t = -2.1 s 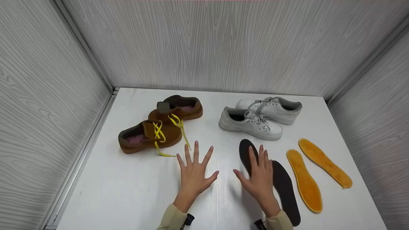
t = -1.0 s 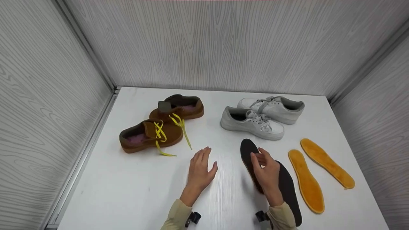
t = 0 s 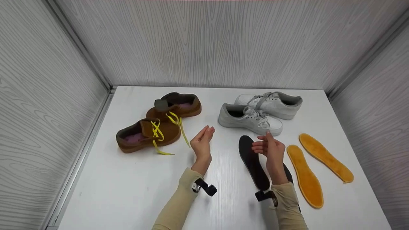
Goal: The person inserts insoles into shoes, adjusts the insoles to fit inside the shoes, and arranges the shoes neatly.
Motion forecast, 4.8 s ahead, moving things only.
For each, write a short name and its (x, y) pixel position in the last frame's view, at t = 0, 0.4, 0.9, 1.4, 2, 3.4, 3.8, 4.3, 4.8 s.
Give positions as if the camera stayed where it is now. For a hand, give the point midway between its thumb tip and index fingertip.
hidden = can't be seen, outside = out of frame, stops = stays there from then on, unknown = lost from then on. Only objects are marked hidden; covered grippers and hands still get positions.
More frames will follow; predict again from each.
white sneaker with grey laces: (250, 121) (250, 121) (250, 121) (250, 121) (250, 121) (251, 116) (247, 113) (235, 120) (223, 137)
left hand: (206, 124) (206, 114) (213, 108) (208, 108) (218, 101) (221, 102) (216, 106) (214, 131) (216, 166)
right hand: (259, 132) (261, 126) (255, 120) (243, 120) (238, 115) (243, 116) (241, 117) (239, 127) (233, 145)

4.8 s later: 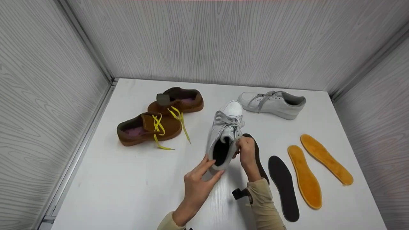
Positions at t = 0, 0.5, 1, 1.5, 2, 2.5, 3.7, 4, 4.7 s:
white sneaker with grey laces: (226, 134) (217, 155) (213, 160) stops
left hand: (217, 163) (215, 186) (212, 190) (211, 189) (204, 166) (209, 155) (205, 142) stops
right hand: (235, 142) (229, 161) (225, 164) (224, 162) (221, 165) (217, 154) (220, 144) stops

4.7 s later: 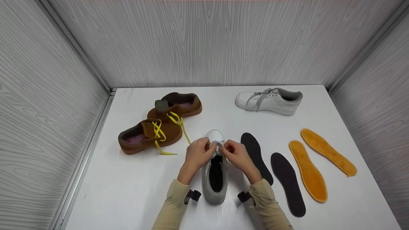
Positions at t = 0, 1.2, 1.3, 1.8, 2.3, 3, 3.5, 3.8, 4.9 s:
black insole: (258, 158) (252, 152) (252, 152) (251, 151) (250, 146) (241, 145) (238, 147) (239, 149) (231, 196)
left hand: (209, 143) (239, 135) (239, 136) (238, 137) (240, 131) (235, 126) (231, 129) (226, 120) (215, 148)
right hand: (220, 147) (249, 151) (250, 150) (250, 147) (248, 141) (235, 137) (230, 136) (230, 135) (221, 177)

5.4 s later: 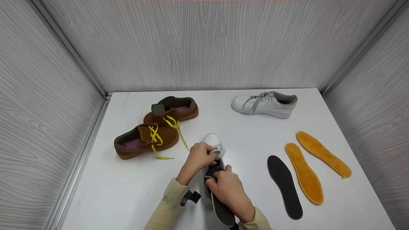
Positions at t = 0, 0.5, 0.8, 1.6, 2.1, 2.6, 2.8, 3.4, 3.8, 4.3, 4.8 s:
black insole: (219, 199) (217, 194) (217, 183) (215, 173) (216, 169) (216, 166) (216, 167) (215, 170) (216, 171) (215, 171) (213, 177)
right hand: (211, 180) (207, 183) (208, 188) (207, 187) (207, 179) (207, 170) (207, 169) (208, 178) (208, 182) (208, 182) (208, 175)

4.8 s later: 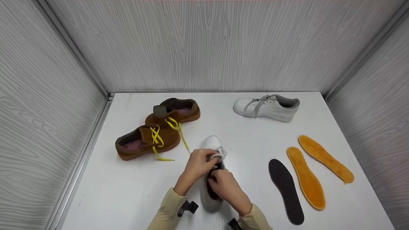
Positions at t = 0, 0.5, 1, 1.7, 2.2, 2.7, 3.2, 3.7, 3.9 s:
white sneaker with grey laces: (215, 168) (215, 169) (213, 169) (221, 142) (226, 128) (223, 125) stops
black insole: (213, 180) (216, 181) (216, 181) (223, 152) (228, 133) (225, 128) stops
left hand: (216, 154) (205, 163) (201, 170) (212, 141) (218, 123) (215, 119) (214, 119) (216, 121) (218, 116)
right hand: (209, 177) (222, 166) (218, 180) (228, 153) (233, 133) (230, 128) (230, 128) (229, 128) (228, 124)

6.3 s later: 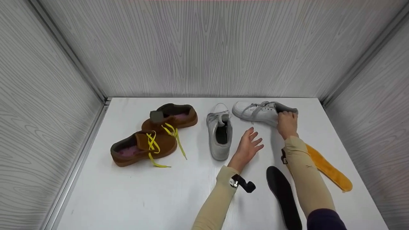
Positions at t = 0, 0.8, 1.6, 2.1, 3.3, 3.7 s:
white sneaker with grey laces: (265, 113) (267, 112) (262, 118) (259, 141) (248, 181) (249, 184)
left hand: (250, 126) (255, 117) (255, 122) (251, 148) (239, 186) (246, 178)
right hand: (277, 116) (273, 117) (262, 127) (253, 154) (238, 197) (253, 181)

